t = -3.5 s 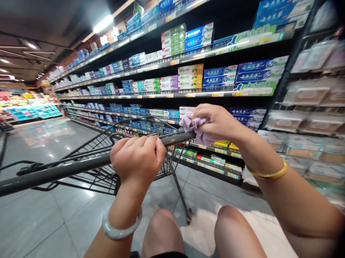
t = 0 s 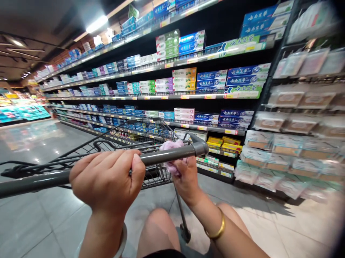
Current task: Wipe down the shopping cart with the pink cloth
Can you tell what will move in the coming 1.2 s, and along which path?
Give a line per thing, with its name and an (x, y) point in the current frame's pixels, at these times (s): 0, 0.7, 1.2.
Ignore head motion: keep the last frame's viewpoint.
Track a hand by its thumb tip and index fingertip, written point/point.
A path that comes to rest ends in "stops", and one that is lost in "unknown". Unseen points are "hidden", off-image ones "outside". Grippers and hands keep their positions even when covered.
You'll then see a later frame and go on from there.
pink cloth: (172, 155) (183, 160) (169, 172)
black wire shopping cart: (135, 159) (126, 159) (126, 160)
left hand: (135, 158)/(138, 157) (143, 156)/(143, 159) (143, 157)/(142, 158)
right hand: (174, 167)/(168, 162) (176, 177)/(172, 179) (176, 181)/(172, 186)

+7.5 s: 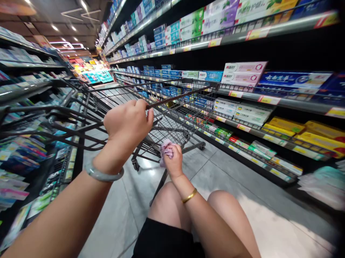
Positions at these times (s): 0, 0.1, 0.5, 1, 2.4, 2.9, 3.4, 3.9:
pink cloth: (166, 150) (165, 147) (168, 147) (170, 156) (248, 119) (212, 114) (160, 91) (158, 97)
black wire shopping cart: (151, 120) (150, 122) (152, 126) (160, 133) (211, 138) (215, 132) (198, 118) (184, 113)
left hand: (151, 110)/(144, 109) (148, 112)/(142, 111) (139, 119)/(136, 117) (141, 127)/(140, 121) (170, 110)/(166, 123) (178, 113)/(177, 121) (179, 115)/(179, 118) (177, 115)/(178, 116)
right hand: (168, 153)/(167, 150) (166, 153)/(164, 148) (170, 159)/(166, 154) (176, 162)/(168, 159) (239, 134)/(235, 122) (229, 127)/(215, 118) (167, 95)/(158, 87) (163, 102)/(159, 94)

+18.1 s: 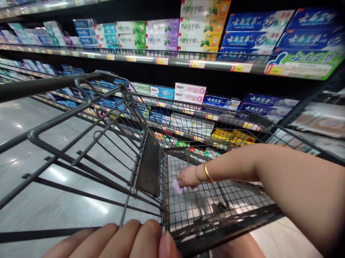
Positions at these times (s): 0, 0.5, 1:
pink cloth: (180, 186) (194, 185) (216, 208)
right hand: (193, 191)/(184, 187) (197, 192)/(194, 185) (210, 209)/(201, 212)

